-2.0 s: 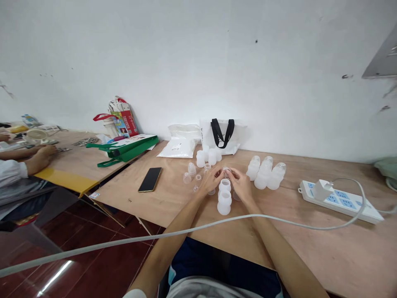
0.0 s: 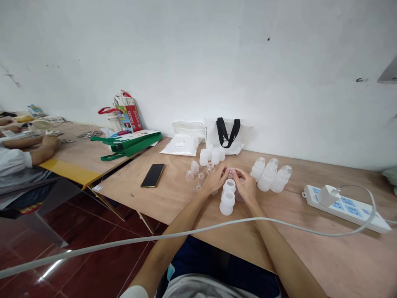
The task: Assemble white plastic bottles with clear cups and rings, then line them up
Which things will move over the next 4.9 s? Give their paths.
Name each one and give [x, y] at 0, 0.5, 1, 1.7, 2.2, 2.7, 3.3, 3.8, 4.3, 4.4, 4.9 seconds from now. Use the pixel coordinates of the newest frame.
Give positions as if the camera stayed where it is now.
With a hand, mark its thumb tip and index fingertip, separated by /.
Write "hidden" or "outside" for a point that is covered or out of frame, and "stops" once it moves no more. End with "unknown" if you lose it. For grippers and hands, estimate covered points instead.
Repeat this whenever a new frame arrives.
clear ring with teat: [230, 172] [230, 172] [231, 172] [230, 171] [230, 172] [231, 172] [231, 172] [229, 169] [222, 166] [220, 170] [206, 206]
left hand: [229, 171]/[227, 175] [229, 171]/[227, 174] [229, 172]/[228, 175] [232, 172]/[228, 177] [230, 171]/[226, 177] [229, 172]/[228, 177] [229, 172]/[226, 178] [229, 167]/[229, 173] [227, 162]/[226, 166] [224, 167]/[221, 168] [212, 209]/[208, 200]
right hand: [233, 171]/[230, 169] [232, 171]/[230, 170] [233, 172]/[230, 170] [233, 171]/[232, 168] [232, 172]/[230, 169] [233, 171]/[232, 173] [233, 171]/[230, 171] [233, 173]/[230, 163] [237, 173]/[232, 162] [240, 174]/[235, 163] [248, 179]/[242, 173]

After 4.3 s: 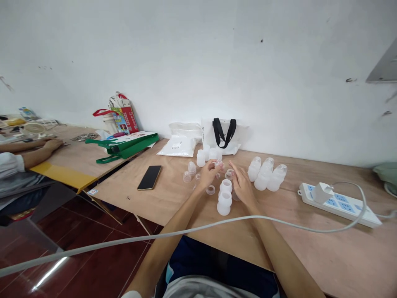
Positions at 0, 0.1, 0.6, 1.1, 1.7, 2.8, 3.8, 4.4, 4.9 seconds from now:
clear ring with teat: [219, 166] [217, 171] [204, 207] stops
clear screw ring: [210, 190] [210, 190] [210, 190] [210, 190] [210, 188] [228, 174] [225, 173] [227, 173] [229, 174]
left hand: [223, 162]/[223, 166] [221, 168]/[218, 169] [209, 210]/[205, 201] [205, 185]/[202, 186] [217, 190]/[213, 189] [235, 166]/[231, 175] [220, 161]/[224, 170] [227, 170]/[229, 171] unknown
right hand: [234, 173]/[229, 162] [237, 174]/[231, 163] [245, 179]/[239, 173] [244, 180]/[237, 175] [243, 181]/[235, 177] [235, 175]/[229, 164] [230, 173]/[228, 174] [232, 174]/[230, 176] [233, 174]/[233, 175]

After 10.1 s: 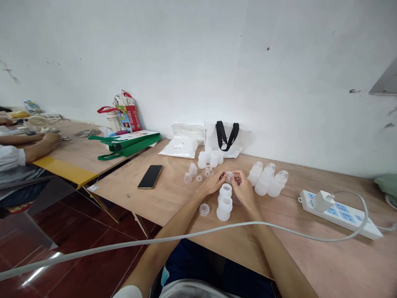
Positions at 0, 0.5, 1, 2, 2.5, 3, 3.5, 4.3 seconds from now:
clear screw ring: [230, 176] [230, 177] [229, 177] [226, 173] [215, 166] [211, 166] [206, 174] [206, 196]
left hand: [227, 176]/[227, 180] [227, 176]/[225, 181] [228, 176]/[224, 182] [224, 172]/[222, 174] [217, 167]/[217, 163] [208, 163]/[212, 160] [213, 177]/[212, 169] [216, 177]/[214, 192]
right hand: [232, 177]/[231, 176] [232, 177]/[230, 176] [231, 176]/[230, 177] [229, 178]/[228, 170] [238, 177]/[235, 173] [242, 182]/[239, 179] [254, 184]/[249, 182] [245, 186]/[241, 186]

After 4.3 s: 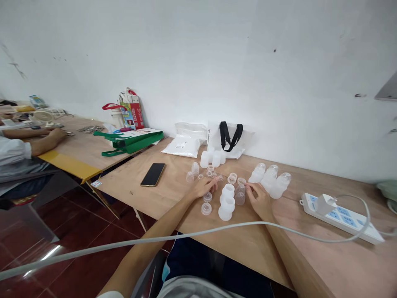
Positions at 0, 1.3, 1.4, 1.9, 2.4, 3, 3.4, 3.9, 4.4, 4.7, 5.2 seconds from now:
clear screw ring: [207, 197] [207, 197] [210, 192] [214, 188] [219, 174] [230, 178] [233, 180] [233, 179] [235, 184] [237, 186] [222, 194]
white plastic bottle: [228, 192] [228, 192] [228, 192] [231, 190] [231, 189] [230, 186] [229, 185] [229, 185] [231, 187] [226, 178] [223, 177]
left hand: [218, 177]/[216, 192] [221, 191]/[216, 187] [221, 191]/[217, 187] [218, 194]/[217, 184] [222, 175]/[223, 169] [231, 184]/[235, 176] [232, 187]/[239, 177] [236, 191]/[237, 181] [235, 199]/[234, 191] [232, 186]/[229, 179] [228, 183]/[223, 176]
right hand: [248, 187]/[244, 186] [241, 191]/[235, 181] [237, 194]/[230, 185] [231, 196]/[233, 189] [230, 192]/[235, 178] [227, 191]/[233, 176] [228, 191]/[237, 174] [231, 192]/[234, 176] [233, 188]/[237, 173] [241, 185]/[244, 174] [232, 198]/[223, 192]

